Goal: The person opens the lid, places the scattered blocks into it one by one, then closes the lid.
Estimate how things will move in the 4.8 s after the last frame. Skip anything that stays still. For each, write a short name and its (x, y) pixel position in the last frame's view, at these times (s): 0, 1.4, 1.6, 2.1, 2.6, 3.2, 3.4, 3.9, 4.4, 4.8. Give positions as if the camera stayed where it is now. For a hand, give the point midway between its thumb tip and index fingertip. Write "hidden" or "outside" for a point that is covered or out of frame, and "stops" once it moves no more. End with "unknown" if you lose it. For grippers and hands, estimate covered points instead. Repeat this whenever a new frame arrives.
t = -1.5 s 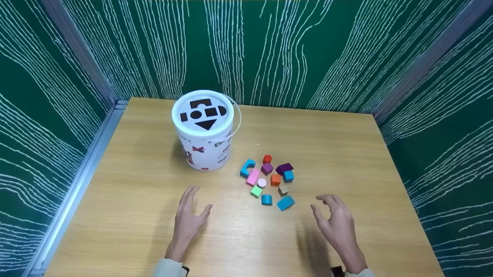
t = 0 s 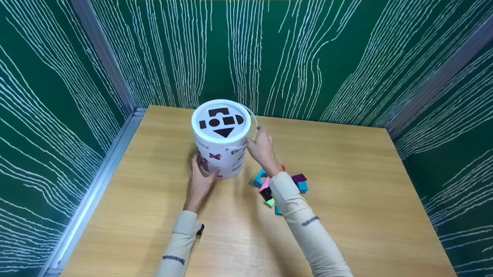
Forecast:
white toy bucket: (223, 150) (219, 148) (220, 148) (218, 150) (213, 169) (210, 192) (209, 197) (206, 199) stops
white shape-sorter lid: (221, 121) (219, 121) (220, 121) (217, 123) (212, 141) (210, 177) (208, 183) stops
left hand: (218, 159) (224, 152) (224, 152) (221, 157) (214, 177) (209, 206) (208, 212) (205, 216) (203, 211) (196, 209)
right hand: (262, 130) (239, 112) (237, 111) (234, 112) (226, 136) (216, 172) (214, 179) (212, 181) (229, 174) (245, 176)

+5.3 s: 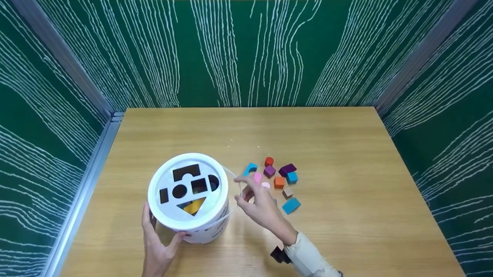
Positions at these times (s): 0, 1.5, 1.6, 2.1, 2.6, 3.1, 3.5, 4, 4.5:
white shape-sorter lid: (188, 192) (189, 191) (189, 191) (189, 191) (189, 190) (190, 191) (194, 179) (253, 150) (294, 155)
right hand: (243, 189) (232, 203) (233, 203) (232, 202) (231, 203) (231, 206) (235, 205) (286, 184) (339, 174)

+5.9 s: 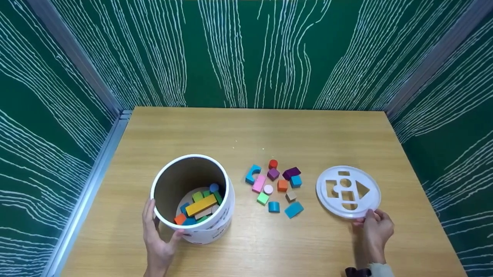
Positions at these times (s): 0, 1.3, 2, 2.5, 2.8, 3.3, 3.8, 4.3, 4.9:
right hand: (382, 208) (372, 212) (354, 217) (349, 213) (341, 207) (330, 206) (314, 208) (304, 208) (302, 208)

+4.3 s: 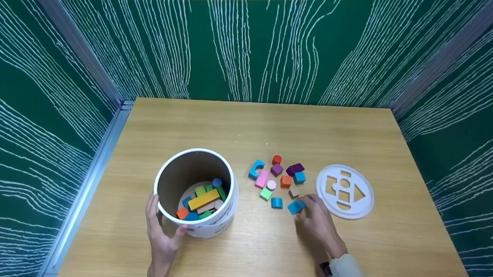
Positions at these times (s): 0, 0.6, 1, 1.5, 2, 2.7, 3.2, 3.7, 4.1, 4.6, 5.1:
blue triangular block: (297, 207) (296, 207) (296, 208) (297, 209) (297, 210) (299, 213) (294, 214) (284, 212) (272, 212) (256, 203) (236, 199)
right hand: (308, 205) (305, 205) (306, 205) (307, 206) (308, 206) (311, 209) (305, 213) (295, 212) (283, 212) (267, 204) (245, 199)

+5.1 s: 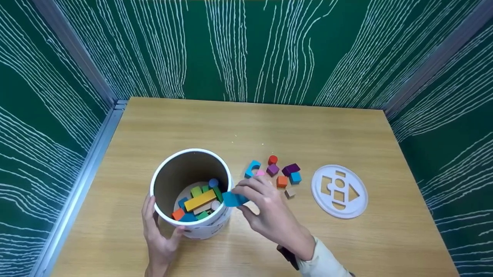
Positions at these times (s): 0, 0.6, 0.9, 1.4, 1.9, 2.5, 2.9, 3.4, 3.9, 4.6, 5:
blue triangular block: (233, 199) (214, 198) (207, 197) (199, 196) (198, 193) (198, 192) (197, 193) (197, 195) (199, 200) (201, 207) (201, 207)
right hand: (243, 199) (223, 196) (217, 195) (209, 195) (206, 194) (205, 193) (203, 194) (201, 195) (201, 196) (216, 197) (228, 197)

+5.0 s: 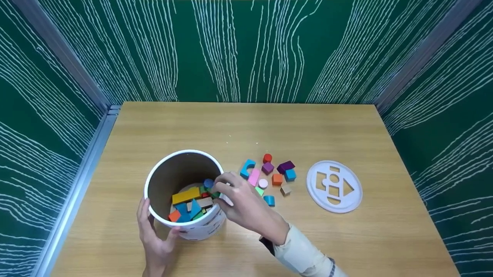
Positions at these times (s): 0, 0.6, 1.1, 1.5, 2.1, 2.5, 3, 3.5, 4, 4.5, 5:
right hand: (222, 196) (242, 198) (252, 204) (262, 207) (276, 203) (277, 200) (278, 203) (280, 205) (278, 202) (275, 201) (275, 198)

